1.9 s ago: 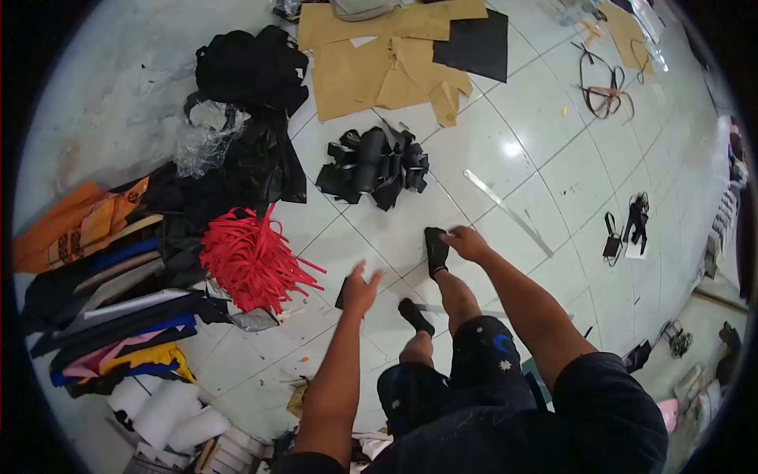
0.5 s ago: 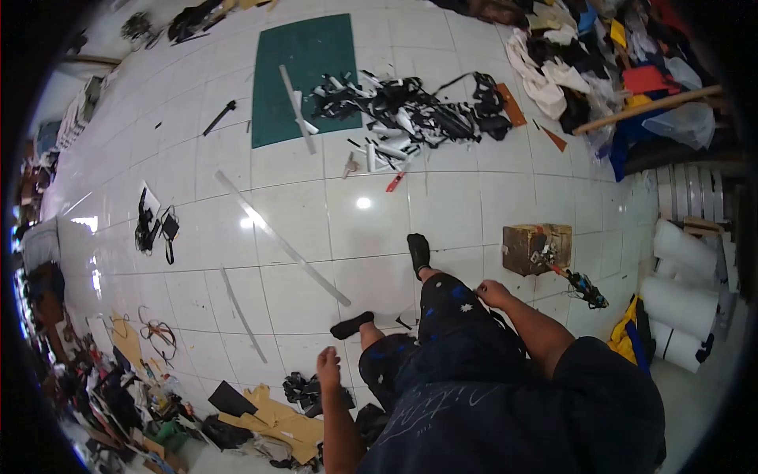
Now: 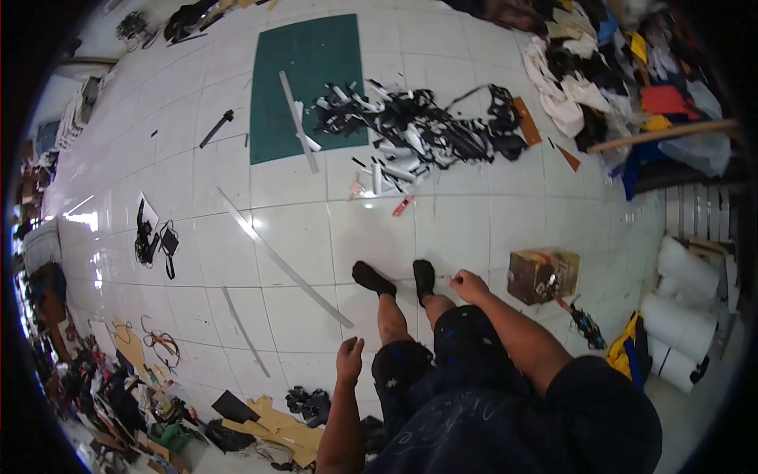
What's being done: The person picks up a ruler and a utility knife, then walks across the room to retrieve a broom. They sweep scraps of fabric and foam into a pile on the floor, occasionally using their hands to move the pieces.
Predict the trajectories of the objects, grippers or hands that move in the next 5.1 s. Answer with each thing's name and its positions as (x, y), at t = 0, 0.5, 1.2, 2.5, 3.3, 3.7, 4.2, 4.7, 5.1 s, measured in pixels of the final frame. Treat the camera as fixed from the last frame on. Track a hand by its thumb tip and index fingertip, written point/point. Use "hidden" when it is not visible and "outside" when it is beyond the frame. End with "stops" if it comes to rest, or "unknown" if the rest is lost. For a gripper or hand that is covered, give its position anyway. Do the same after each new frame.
long metal ruler: (280, 261) (280, 261) (280, 261) (280, 261) (292, 265) (299, 257) (288, 287) (261, 352) (266, 374)
steel ruler with hanging hole: (297, 122) (297, 122) (297, 122) (290, 225) (282, 267) (279, 279) hidden hidden hidden
red utility knife: (403, 205) (403, 205) (401, 200) (360, 178) (360, 189) (360, 193) (331, 214) (254, 272) (223, 281)
T-shaped scraper: (355, 187) (355, 187) (355, 187) (353, 187) (351, 189) (353, 197) (324, 218) (259, 279) (231, 286)
left hand: (361, 342)/(356, 340) (352, 300)/(348, 303) (347, 185)/(341, 178) (314, 284)/(309, 287) (320, 298)/(312, 301) (322, 300)/(316, 303) (309, 329)/(309, 335) (298, 382)/(303, 387) (295, 380)/(299, 386)
right hand: (449, 281)/(457, 282) (396, 232)/(405, 234) (395, 196)/(402, 205) (352, 184)/(361, 184) (347, 192)/(356, 188) (351, 198)/(354, 193) (325, 225)/(324, 213) (255, 285)/(254, 275) (228, 289)/(225, 283)

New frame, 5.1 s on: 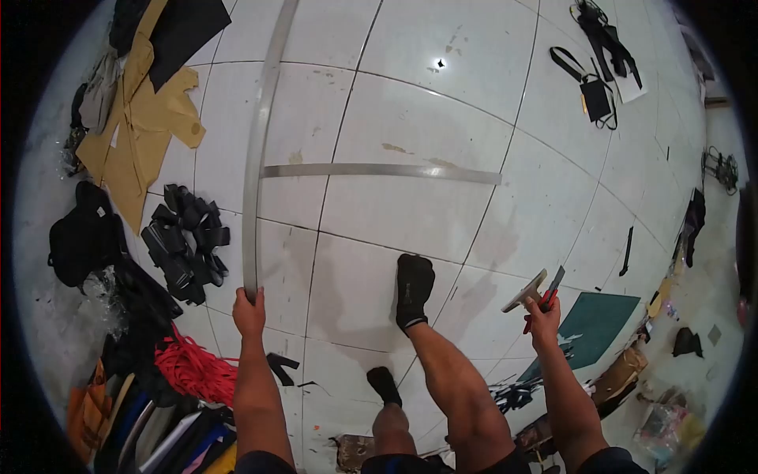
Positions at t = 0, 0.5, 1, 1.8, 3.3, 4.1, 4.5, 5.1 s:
long metal ruler: (256, 148) (366, 147) stops
medium metal ruler: (381, 171) (392, 166) (405, 200) (238, 180) hidden hidden hidden hidden
red utility knife: (547, 297) (543, 299) (545, 326) (539, 355) outside (655, 420) (703, 364) (667, 333)
T-shaped scraper: (526, 293) (523, 288) (527, 315) (528, 344) outside (710, 367) (706, 355) (668, 326)
left hand: (263, 292)/(248, 292) (385, 181)/(390, 159) (392, 196)/(392, 187) (261, 225)/(252, 213) (640, 464)/(633, 462) (708, 370)/(705, 369) (705, 354)/(702, 355) (690, 332)/(695, 317)
right hand: (531, 299)/(541, 297) (529, 292)/(539, 292) (532, 320)/(540, 322) (528, 353)/(535, 357) outside (654, 419)/(650, 420) (704, 364)/(700, 361) (666, 329)/(664, 329)

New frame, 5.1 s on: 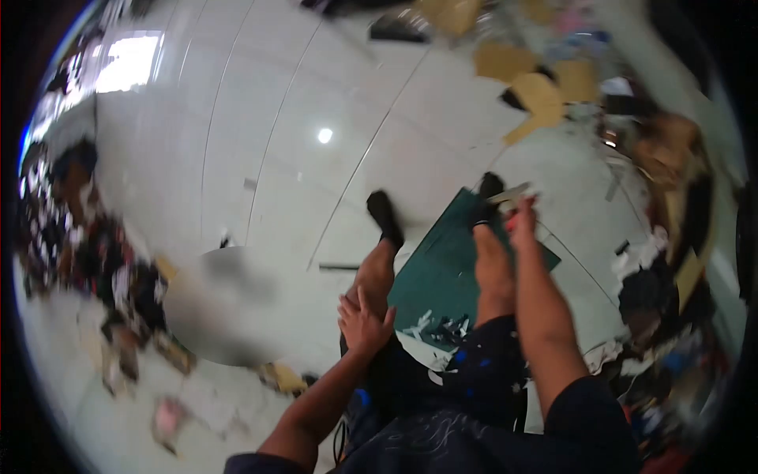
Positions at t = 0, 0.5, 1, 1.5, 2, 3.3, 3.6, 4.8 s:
red utility knife: (516, 216) (555, 154) (500, 150) hidden hidden hidden hidden hidden
T-shaped scraper: (512, 194) (548, 141) (492, 137) hidden hidden hidden hidden hidden
left hand: (391, 311)/(357, 289) (414, 305)/(388, 289) (392, 322)/(379, 309) (194, 330)/(201, 326) (193, 314)/(202, 317) (83, 199)/(86, 200) (48, 190)/(50, 190) unknown
right hand: (522, 196)/(516, 205) (553, 140)/(553, 147) (473, 201)/(478, 200) (339, 249)/(357, 254) (104, 91)/(110, 84) (71, 129)/(73, 126) (74, 108)/(76, 105) unknown

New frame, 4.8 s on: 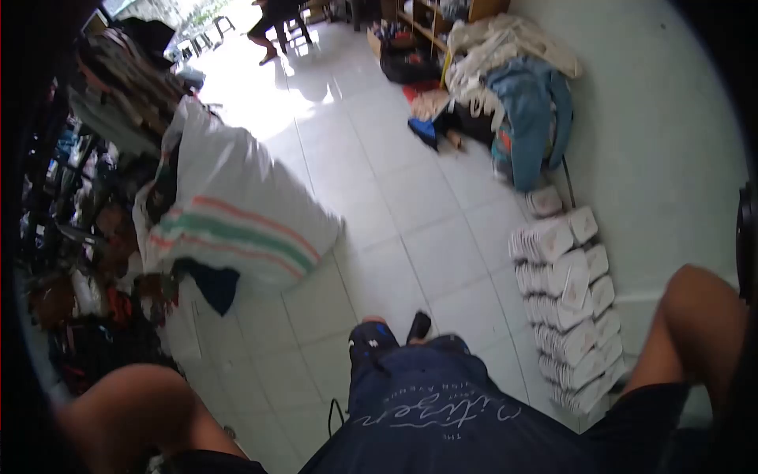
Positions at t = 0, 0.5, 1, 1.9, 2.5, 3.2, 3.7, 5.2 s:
blue broom: (448, 109) (448, 109) (448, 109) hidden hidden (518, 334) (376, 422) outside

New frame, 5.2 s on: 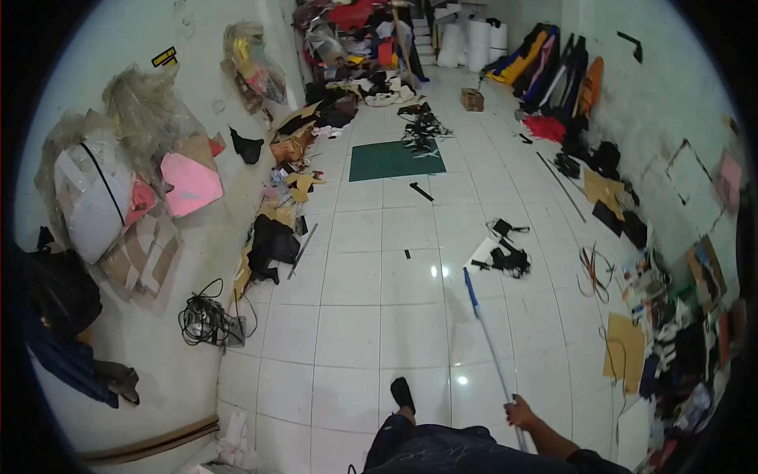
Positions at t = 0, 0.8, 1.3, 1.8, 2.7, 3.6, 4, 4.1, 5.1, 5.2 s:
blue broom: (494, 355) (414, 223) (383, 157) (401, 127) (361, 116) (365, 99) (389, 88) (389, 87) (398, 70) (399, 65)
pile of black and white scraps: (422, 128) (422, 128) (422, 128) (422, 128) (422, 128) (422, 128) (423, 121) (424, 118) (424, 101) (424, 98)
left hand: (350, 453)/(349, 456) (286, 299)/(286, 306) (278, 141)/(278, 143) (301, 143)/(300, 144) (319, 87)/(320, 88) (341, 67)/(341, 68) (358, 63)/(357, 65) (358, 65)/(356, 67) (389, 63)/(390, 64) (383, 66)/(383, 67)
right hand: (505, 408)/(512, 399) (420, 245)/(423, 240) (377, 166)/(384, 167) (396, 129)/(401, 131) (346, 112)/(351, 116) (351, 96)/(354, 99) (381, 87)/(384, 90) (378, 85)/(381, 88) (387, 65)/(389, 69) (389, 61)/(392, 66)

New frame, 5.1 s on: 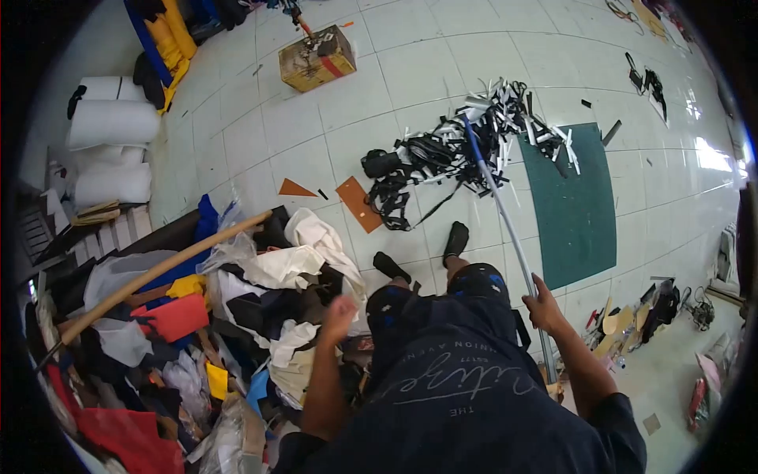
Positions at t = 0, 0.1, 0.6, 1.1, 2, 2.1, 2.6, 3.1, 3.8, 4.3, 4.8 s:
blue broom: (513, 237) (479, 240) (370, 253) (345, 252) (406, 214) (387, 234) (413, 162) (276, 205) (324, 140) (425, 97) (458, 77)
pile of black and white scraps: (462, 148) (459, 147) (437, 155) (442, 147) (465, 120) (466, 117) (482, 102) (474, 97) (474, 97) (503, 83) (521, 76)
orange-brown rectangular scrap: (359, 204) (359, 204) (360, 206) (414, 165) (426, 131) (426, 131) hidden hidden hidden hidden hidden
orange-brown triangular scrap: (294, 188) (294, 188) (294, 188) (294, 188) (294, 188) (294, 188) (294, 188) (305, 146) (396, 71) hidden hidden
left hand: (351, 305)/(349, 299) (352, 323)/(351, 321) (261, 331)/(263, 328) (292, 362)/(296, 362) (287, 324)/(291, 324) (277, 306)/(282, 307) (216, 199)/(219, 201) (173, 147)/(175, 148) (193, 123)/(194, 124) (233, 38)/(234, 39) (283, 31)/(282, 35)
right hand: (528, 296)/(534, 277) (500, 296)/(505, 274) (377, 266)/(380, 256) (354, 278)/(363, 258) (409, 244)/(425, 228) (400, 267)/(414, 251) (388, 199)/(407, 190) (234, 264)/(247, 257) (291, 172)/(307, 168) (389, 109)/(407, 113) (417, 85)/(431, 93)

